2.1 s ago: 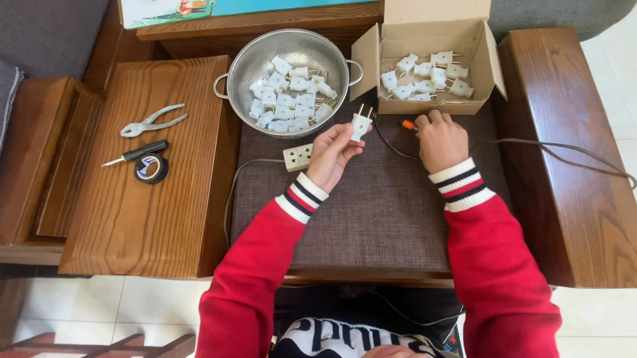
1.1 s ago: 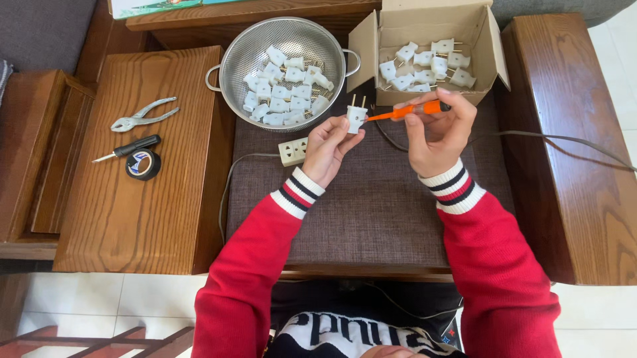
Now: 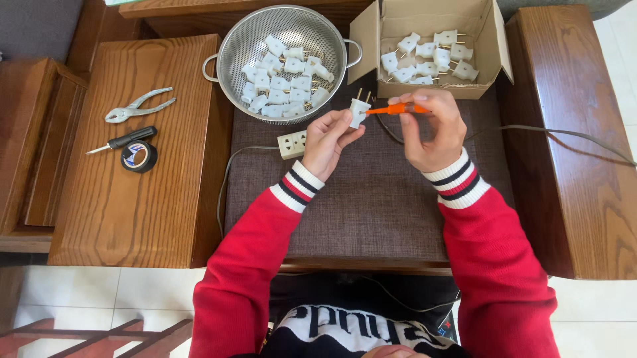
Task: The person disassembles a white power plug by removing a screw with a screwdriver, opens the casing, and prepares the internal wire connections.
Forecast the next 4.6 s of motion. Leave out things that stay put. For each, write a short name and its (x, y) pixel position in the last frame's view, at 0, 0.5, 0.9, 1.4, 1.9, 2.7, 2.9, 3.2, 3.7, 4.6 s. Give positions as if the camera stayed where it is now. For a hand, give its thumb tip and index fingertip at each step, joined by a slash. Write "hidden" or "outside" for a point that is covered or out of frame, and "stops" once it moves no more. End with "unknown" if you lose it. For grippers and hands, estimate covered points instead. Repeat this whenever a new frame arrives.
orange screwdriver: (400, 108) (402, 110) (401, 105) (396, 109) (395, 107) (396, 112) (398, 111) (396, 113) (394, 116) (388, 116)
white two-pin plug: (358, 111) (353, 108) (347, 103) (342, 99) (343, 97) (346, 99) (351, 102) (348, 101) (340, 99) (340, 101)
left hand: (349, 113)/(356, 114) (347, 112)/(350, 108) (344, 111)/(344, 105) (340, 108)/(338, 101) (343, 109)/(341, 100) (348, 113)/(343, 104) (353, 116)/(347, 105) (349, 116)/(344, 103) (329, 102)/(336, 103) (332, 103)/(338, 103)
right hand: (401, 112)/(414, 97) (415, 109)/(416, 100) (406, 105)/(414, 103) (414, 99)/(412, 110) (395, 108)/(399, 103) (398, 109)/(396, 110) (402, 104)/(401, 114) (402, 107)/(396, 113) (386, 118)/(390, 109) (390, 116)/(383, 114)

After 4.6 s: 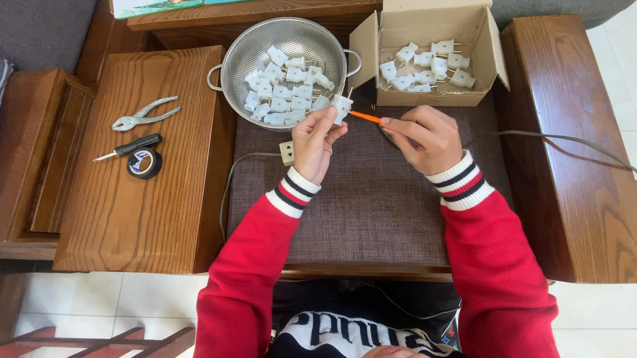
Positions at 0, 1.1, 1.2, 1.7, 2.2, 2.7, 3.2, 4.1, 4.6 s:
orange screwdriver: (386, 122) (388, 123) (387, 123) (393, 120) (384, 120) (357, 149) stops
white two-pin plug: (340, 108) (343, 107) (344, 108) (345, 107) (339, 98) (288, 86) hidden hidden hidden
left hand: (332, 110)/(338, 111) (341, 115)/(339, 109) (341, 115)/(340, 109) (345, 119)/(341, 112) (341, 107)/(335, 97) (295, 88)/(290, 76) (339, 150)/(341, 139) (357, 300)/(351, 300) (397, 338)/(398, 327)
right hand: (389, 122)/(382, 120) (388, 123)/(385, 117) (387, 125)/(386, 118) (393, 121)/(389, 116) (386, 124)/(380, 117) (363, 148)/(359, 131) (364, 145)/(365, 139) (373, 317)/(368, 293) outside/(586, 129)

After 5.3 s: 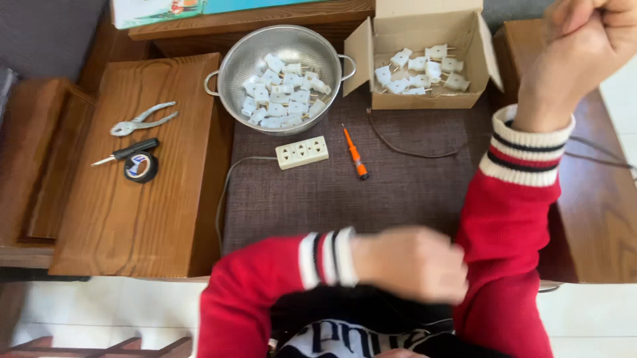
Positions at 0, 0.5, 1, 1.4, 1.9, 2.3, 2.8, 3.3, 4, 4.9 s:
left hand: (470, 294)/(444, 288) (409, 229)/(399, 236) (402, 240)/(393, 246) (377, 251)/(384, 249) (287, 292)/(317, 296) (290, 269)/(327, 292) (288, 276)/(324, 292) (323, 286)/(331, 271) (550, 234)/(584, 176) (380, 239)/(403, 204)
right hand: (565, 16)/(576, 29) (512, 20)/(496, 24) (423, 63)/(399, 67) (405, 139)/(385, 138) (467, 312)/(448, 293) (466, 314)/(445, 302) (460, 313)/(443, 304) (451, 303)/(443, 278) (316, 215)/(301, 193) (324, 209)/(300, 180)

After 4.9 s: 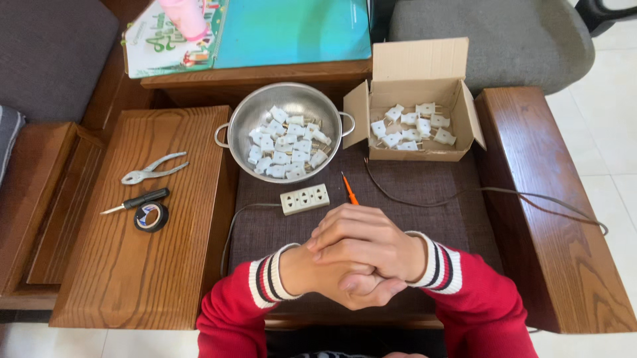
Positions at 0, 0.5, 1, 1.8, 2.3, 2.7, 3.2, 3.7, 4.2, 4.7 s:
white two-pin plug: (444, 137) (444, 137) (444, 137) (444, 137) (444, 137) (444, 137) (444, 137) (444, 137) (433, 133) (423, 130)
left hand: (379, 292)/(400, 258) (383, 285)/(393, 260) (376, 280)/(392, 252) (319, 253)/(308, 247) (349, 240)/(353, 227) (343, 234)/(346, 221) (355, 240)/(357, 235) (408, 226)/(373, 228) (419, 279)/(439, 289) (422, 281)/(437, 289)
right hand: (336, 288)/(311, 252) (346, 280)/(317, 253) (341, 264)/(314, 242) (335, 243)/(314, 224) (328, 238)/(309, 222) (322, 237)/(305, 223) (320, 232)/(304, 220) (350, 184)/(344, 171) (415, 133)/(422, 127) (407, 139)/(413, 124)

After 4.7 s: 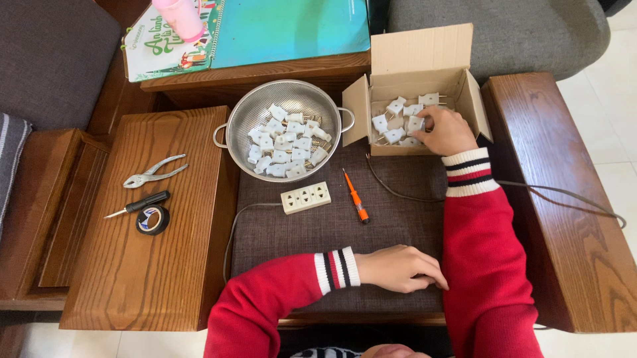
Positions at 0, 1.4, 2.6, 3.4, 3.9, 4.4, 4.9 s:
orange screwdriver: (355, 196) (355, 196) (364, 130) (368, 134) (376, 133) stops
white two-pin plug: (428, 123) (321, 120) (315, 117) (327, 121) (332, 123) (337, 127) (343, 133)
left hand: (430, 280)/(446, 289) (327, 127)/(323, 107) (321, 128)/(312, 100) (333, 133)/(326, 117) (338, 135)/(333, 119) (341, 137)/(338, 123) (348, 144)/(342, 116)
right hand: (412, 133)/(418, 117) (363, 136)/(368, 128) (373, 128)/(369, 126) (372, 133)/(373, 132) (385, 123)/(380, 113) (386, 125)/(388, 113) (388, 129)/(389, 120)

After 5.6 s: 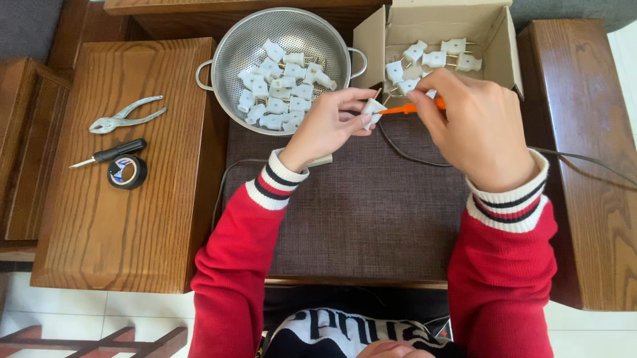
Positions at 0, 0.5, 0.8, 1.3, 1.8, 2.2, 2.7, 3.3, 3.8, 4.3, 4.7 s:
orange screwdriver: (410, 107) (433, 111) (431, 123) (444, 134) hidden hidden hidden hidden (463, 130) hidden hidden
white two-pin plug: (372, 111) (365, 140) (362, 133) (368, 126) (373, 133) (376, 132) (388, 140) (385, 136) stops
white plug cover half: hidden hidden hidden hidden hidden (370, 129) (359, 134) hidden hidden hidden (356, 134)
left hand: (372, 117)/(378, 95) (355, 148)/(371, 138) (358, 136)/(369, 124) (370, 133)/(369, 120) (382, 150)/(379, 126) (375, 144)/(381, 122) (359, 138)/(366, 133) (379, 132)/(380, 123) (378, 136)/(374, 132) (379, 114)/(380, 101) (367, 104)/(373, 90)
right hand: (412, 96)/(426, 94) (435, 102)/(446, 103) (431, 116)/(437, 119) (439, 119)/(451, 114) (376, 139)/(379, 126) (383, 133)/(380, 128) (388, 129)/(386, 127) (382, 117)/(384, 114) (380, 120)/(387, 116) (383, 107)/(382, 103) (384, 106)/(381, 104)

